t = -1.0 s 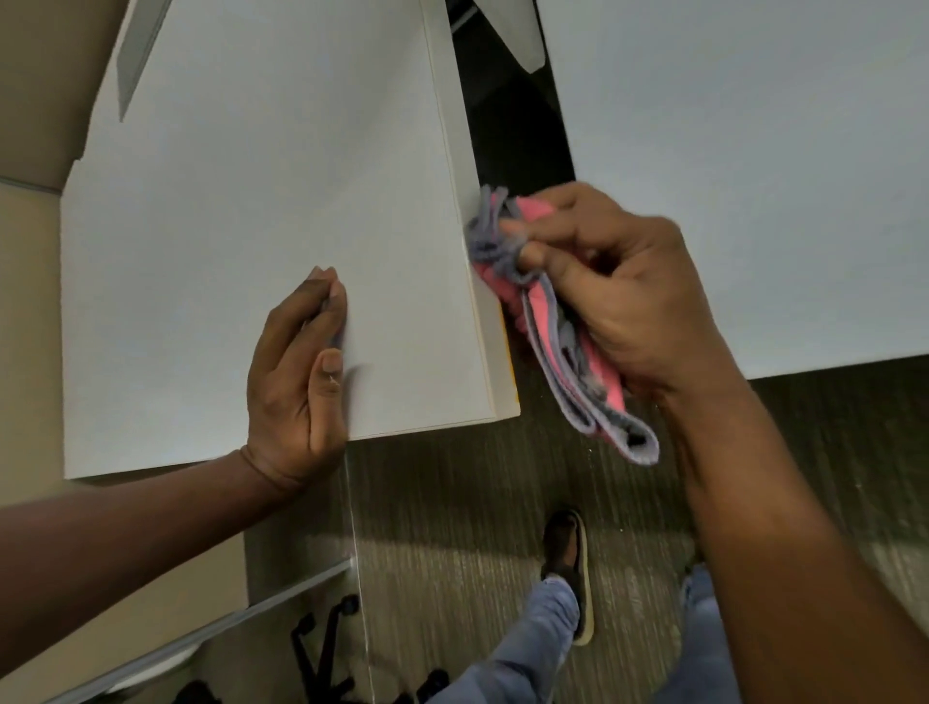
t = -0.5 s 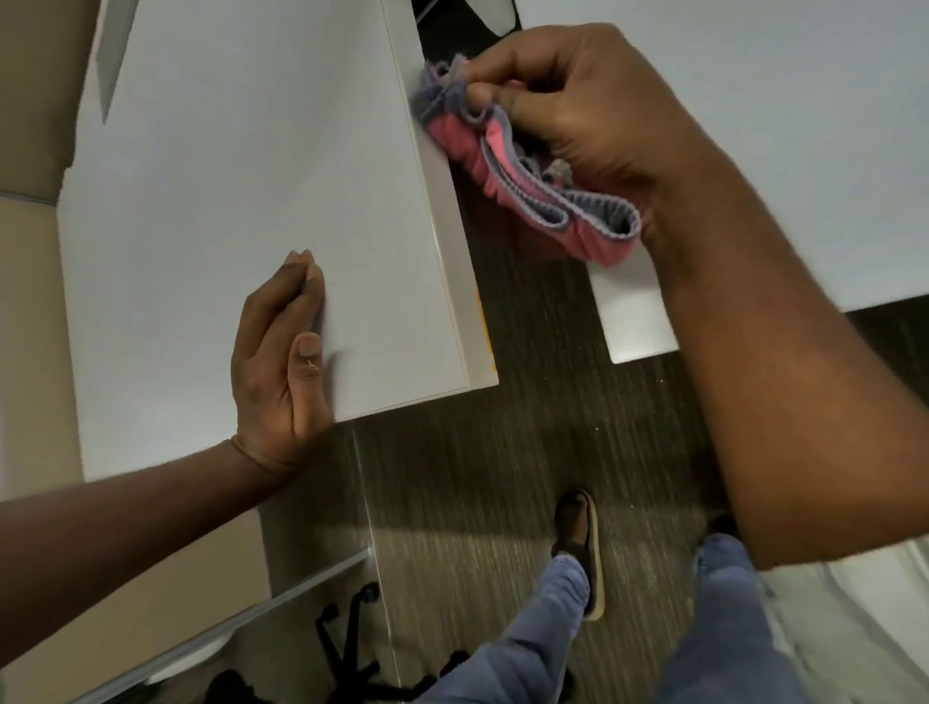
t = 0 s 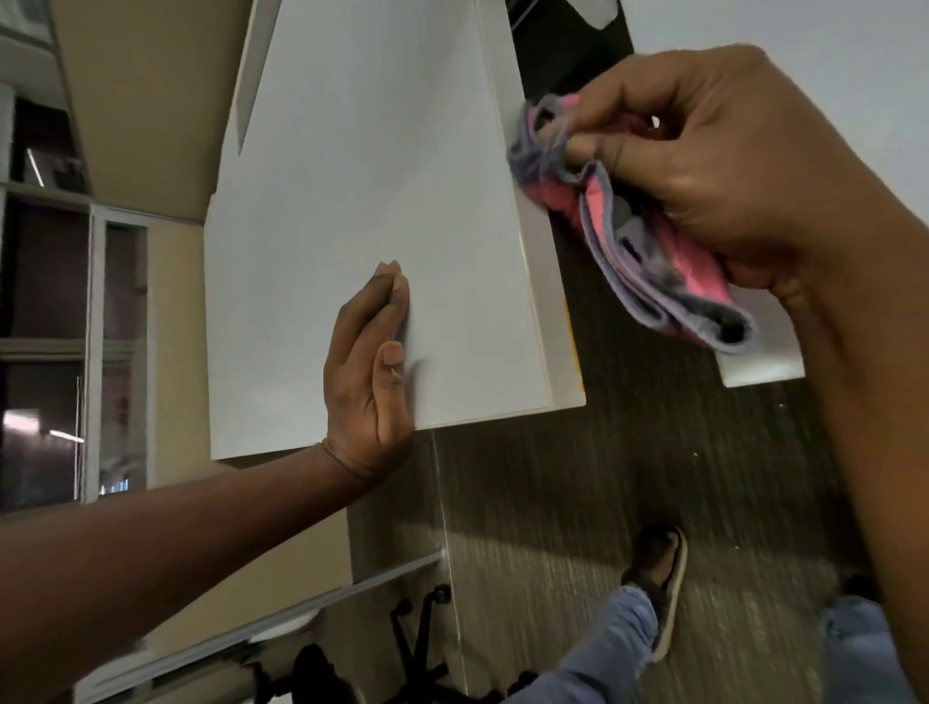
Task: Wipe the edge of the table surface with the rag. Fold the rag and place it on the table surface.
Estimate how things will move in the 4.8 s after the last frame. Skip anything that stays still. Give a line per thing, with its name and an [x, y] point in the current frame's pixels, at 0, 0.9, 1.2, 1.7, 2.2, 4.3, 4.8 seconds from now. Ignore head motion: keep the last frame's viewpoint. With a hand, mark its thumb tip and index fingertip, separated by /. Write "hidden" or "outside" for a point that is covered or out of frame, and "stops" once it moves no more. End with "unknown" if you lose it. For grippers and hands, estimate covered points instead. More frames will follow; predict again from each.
pink rag with grey trim: [624, 235] [682, 384] [622, 300] [612, 281] [648, 474] [198, 604] outside
left hand: [391, 325]/[393, 284] [395, 325]/[395, 280] [395, 324]/[395, 279] [399, 325]/[398, 278] [394, 325]/[400, 279] [183, 479]/[211, 523] outside
right hand: [571, 149]/[552, 140] [571, 271]/[556, 261] [555, 194]/[529, 185] [557, 183]/[525, 162] [594, 341]/[557, 330] unknown

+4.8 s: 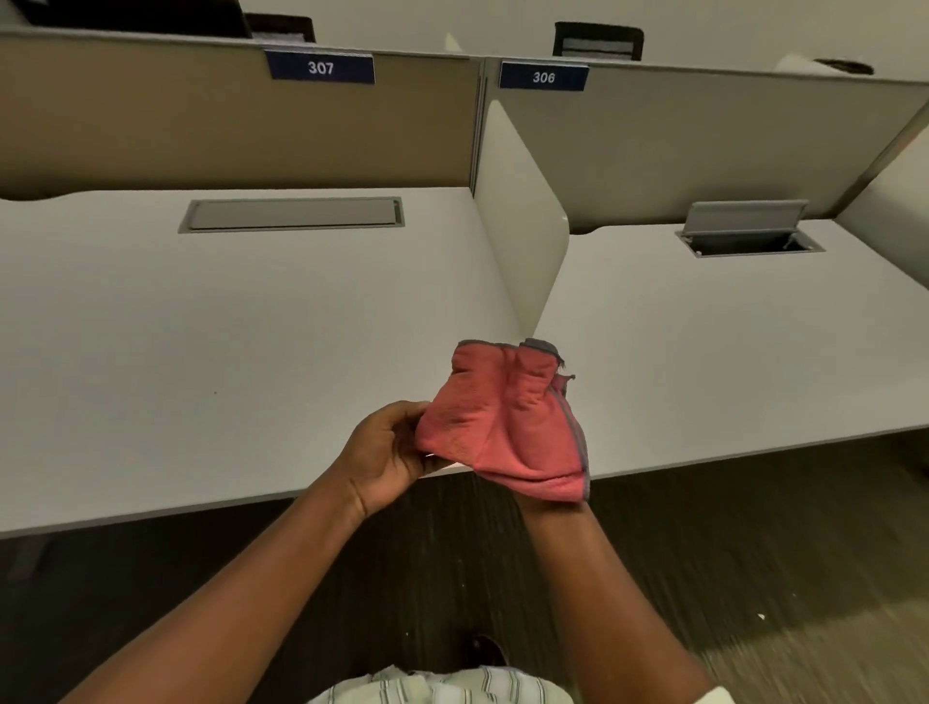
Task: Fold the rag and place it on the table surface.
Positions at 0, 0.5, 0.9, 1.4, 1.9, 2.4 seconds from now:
pink rag with grey trim: [507, 421] [536, 397] [490, 388] [395, 381] [314, 336] [317, 344]
left hand: [430, 413]/[440, 413] [472, 386]/[474, 371] [449, 349]/[445, 338] [376, 322]/[387, 323] [272, 289]/[284, 299] [284, 331]/[271, 304]

